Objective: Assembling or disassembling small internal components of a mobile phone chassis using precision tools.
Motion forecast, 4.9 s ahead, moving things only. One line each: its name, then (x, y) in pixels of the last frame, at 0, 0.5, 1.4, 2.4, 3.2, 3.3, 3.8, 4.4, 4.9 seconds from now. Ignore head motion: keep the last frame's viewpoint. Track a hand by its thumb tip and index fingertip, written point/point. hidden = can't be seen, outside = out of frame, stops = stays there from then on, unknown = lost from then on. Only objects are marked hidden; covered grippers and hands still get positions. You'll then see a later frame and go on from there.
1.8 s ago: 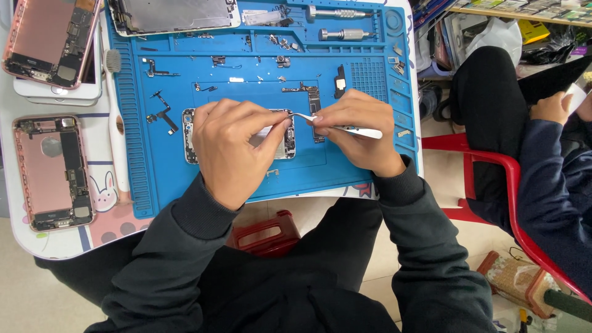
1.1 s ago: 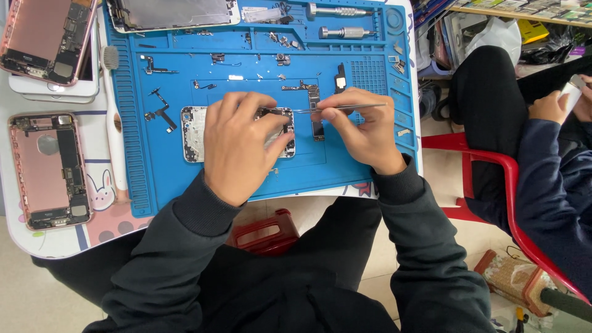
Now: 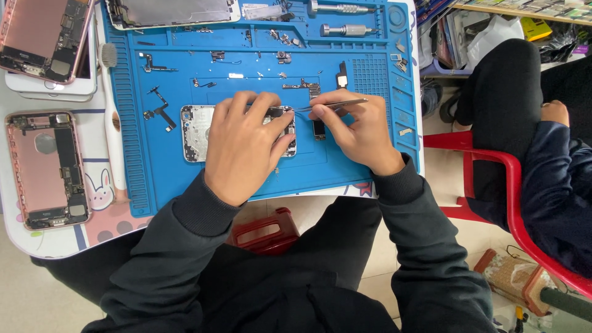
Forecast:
curved metal tweezers: (333, 105) (327, 105) (324, 107) (324, 105) (323, 105) (323, 105) (323, 105) (321, 105) (353, 98)
right hand: (315, 103)/(309, 105) (317, 103)/(310, 105) (318, 104)/(310, 106) (319, 102)/(310, 105) (320, 101)/(312, 104) (320, 101)/(311, 104) (320, 101)/(312, 104) (319, 102)/(312, 105) (346, 91)/(341, 89)

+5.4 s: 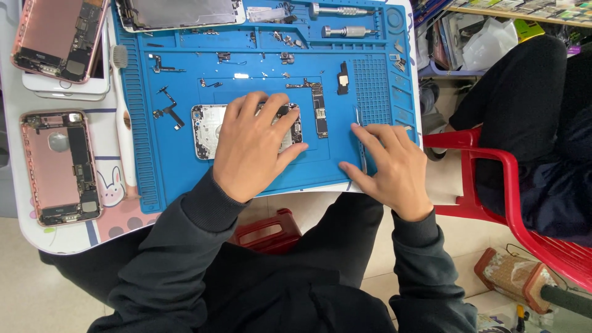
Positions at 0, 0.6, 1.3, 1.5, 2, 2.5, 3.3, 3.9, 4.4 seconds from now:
curved metal tweezers: (362, 146) (374, 153) stops
silver precision screwdriver: (349, 31) (347, 27) (348, 26) (353, 28) (344, 65) (321, 82) (317, 83) stops
right hand: (346, 157)/(353, 129) (359, 29)/(350, 22) (351, 29)/(345, 20) (352, 33)/(350, 26) (333, 75)/(359, 20) (313, 93)/(320, 45) (305, 99)/(325, 49) (306, 100)/(325, 51) (304, 101)/(320, 55)

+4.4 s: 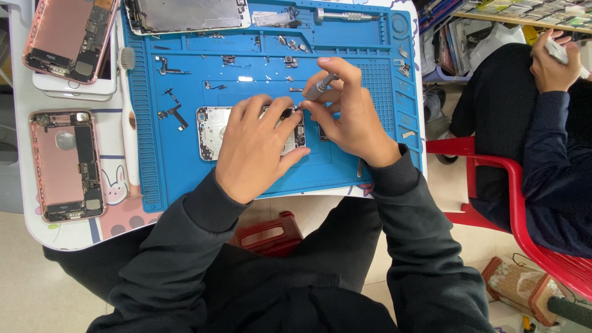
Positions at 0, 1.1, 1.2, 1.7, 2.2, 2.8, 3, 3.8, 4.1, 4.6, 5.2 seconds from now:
silver precision screwdriver: (317, 90) (314, 93) (314, 93) (310, 93) (311, 95) (308, 94) (309, 95) (312, 88) (332, 79) (323, 81) (329, 84)
right hand: (308, 105)/(325, 61) (315, 90)/(312, 69) (313, 91)/(313, 69) (311, 88)/(304, 63) (304, 91)/(307, 69) (305, 89)/(301, 67) (306, 91)/(304, 70) (301, 100)/(308, 56) (317, 88)/(343, 41) (308, 96)/(331, 42) (310, 94)/(315, 84)

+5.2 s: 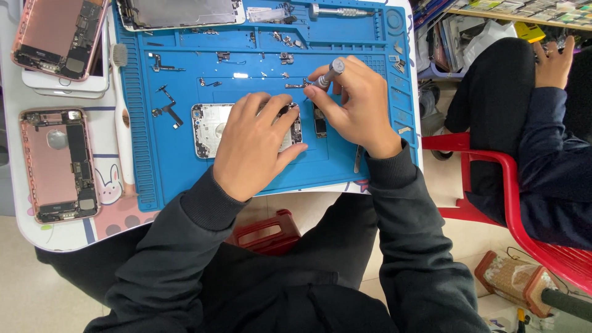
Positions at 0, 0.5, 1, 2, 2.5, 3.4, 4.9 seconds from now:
curved metal tweezers: (359, 153) (359, 153) (359, 153) (359, 153) (359, 153) (371, 171) (377, 194)
silver precision screwdriver: (326, 80) (411, 13) (388, 1) (343, 30) stops
left hand: (303, 144)/(294, 110) (275, 141)/(279, 138) (276, 145)/(277, 139) (285, 147)/(282, 125) (285, 144)/(278, 121) (276, 135)/(280, 135) (268, 147)/(272, 150)
right hand: (306, 90)/(311, 80) (388, 20)/outside (376, 14)/outside (356, 33)/(342, 16) (382, 124)/(359, 111) (371, 151)/(364, 148) (349, 153)/(356, 148)

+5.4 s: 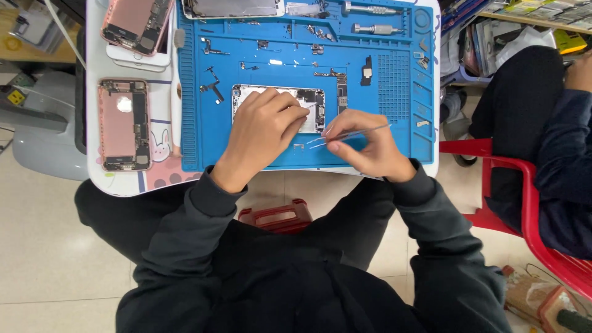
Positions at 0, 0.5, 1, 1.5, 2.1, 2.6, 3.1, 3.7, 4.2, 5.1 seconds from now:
curved metal tweezers: (348, 135) (336, 147) (329, 148) (333, 148) (368, 97) (366, 95) (370, 115) (365, 120) stops
left hand: (302, 115)/(303, 118) (306, 116)/(308, 119) (304, 116)/(308, 117) (303, 115)/(307, 116) (315, 105)/(321, 106) (319, 103)/(323, 107) (316, 99)/(322, 96) (315, 99)/(322, 95) (312, 100)/(320, 96) (312, 99)/(318, 101)
right hand: (327, 142)/(330, 139) (320, 151)/(320, 153) (312, 152)/(311, 152) (315, 149)/(314, 152) (339, 107)/(338, 105) (342, 104)/(341, 102) (351, 109)/(344, 102) (345, 113)/(338, 111) (340, 113)/(333, 113) (339, 111)/(337, 111)

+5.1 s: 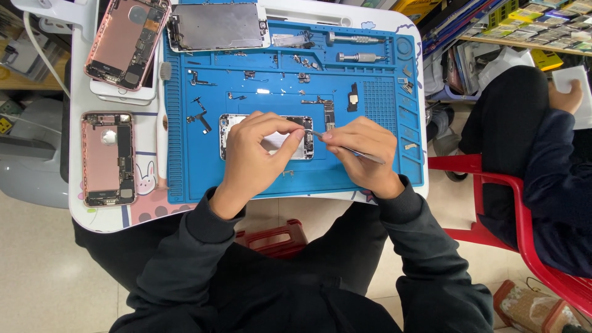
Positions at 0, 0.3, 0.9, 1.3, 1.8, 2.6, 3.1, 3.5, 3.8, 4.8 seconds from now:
curved metal tweezers: (349, 149) (349, 147) (346, 129) (339, 133) (338, 133) (338, 134) (339, 135) (337, 136) (347, 134) (343, 138)
left hand: (298, 130)/(304, 131) (299, 132)/(304, 132) (304, 144)/(306, 140) stops
right hand: (325, 140)/(323, 140) (326, 139)/(323, 138) (333, 129)/(327, 133) (327, 132)/(322, 137) (327, 133)/(319, 134) (326, 133)/(320, 136) (327, 134)/(322, 136) (326, 135)/(321, 139) (330, 131)/(324, 131) (329, 138)/(326, 140)

